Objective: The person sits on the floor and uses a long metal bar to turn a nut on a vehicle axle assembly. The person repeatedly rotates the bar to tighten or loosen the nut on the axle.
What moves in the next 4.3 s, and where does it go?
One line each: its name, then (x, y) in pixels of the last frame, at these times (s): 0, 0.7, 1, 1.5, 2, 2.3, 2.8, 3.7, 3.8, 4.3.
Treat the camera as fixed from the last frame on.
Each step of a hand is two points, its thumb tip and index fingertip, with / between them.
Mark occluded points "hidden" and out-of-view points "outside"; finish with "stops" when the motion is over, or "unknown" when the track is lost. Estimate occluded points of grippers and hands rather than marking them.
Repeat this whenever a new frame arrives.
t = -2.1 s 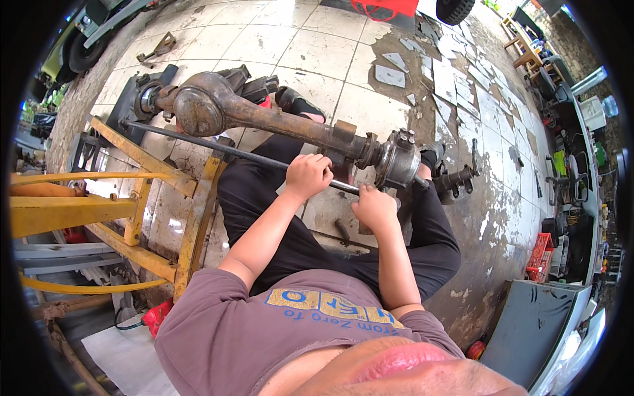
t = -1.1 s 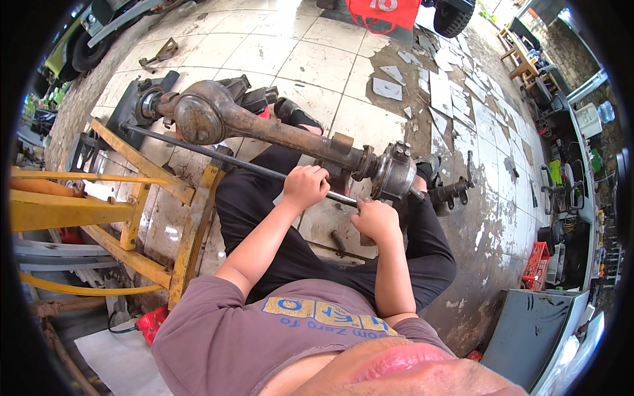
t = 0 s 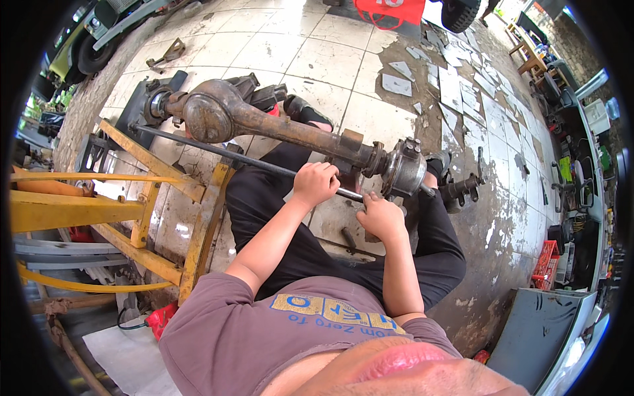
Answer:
brown sandpaper strip: (371, 236) (374, 237) (376, 238) (377, 240) (370, 239) (375, 237) (374, 240) (373, 187) (374, 187) (370, 196)

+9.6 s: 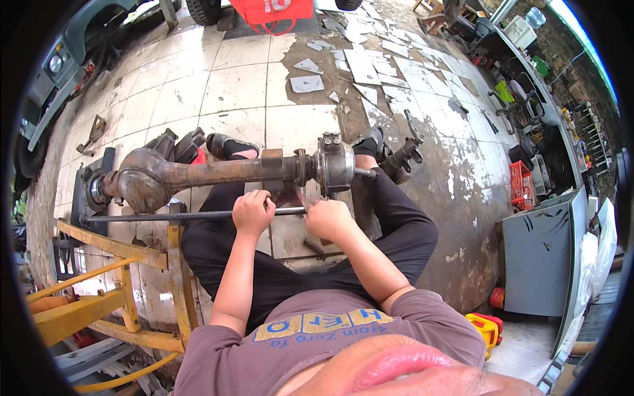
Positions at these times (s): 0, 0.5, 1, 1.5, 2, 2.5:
right hand: (314, 218)/(317, 219) (309, 216)/(314, 211) (302, 216)/(306, 208) (302, 217)/(306, 213) (305, 218)/(310, 215) (315, 230)/(306, 201)

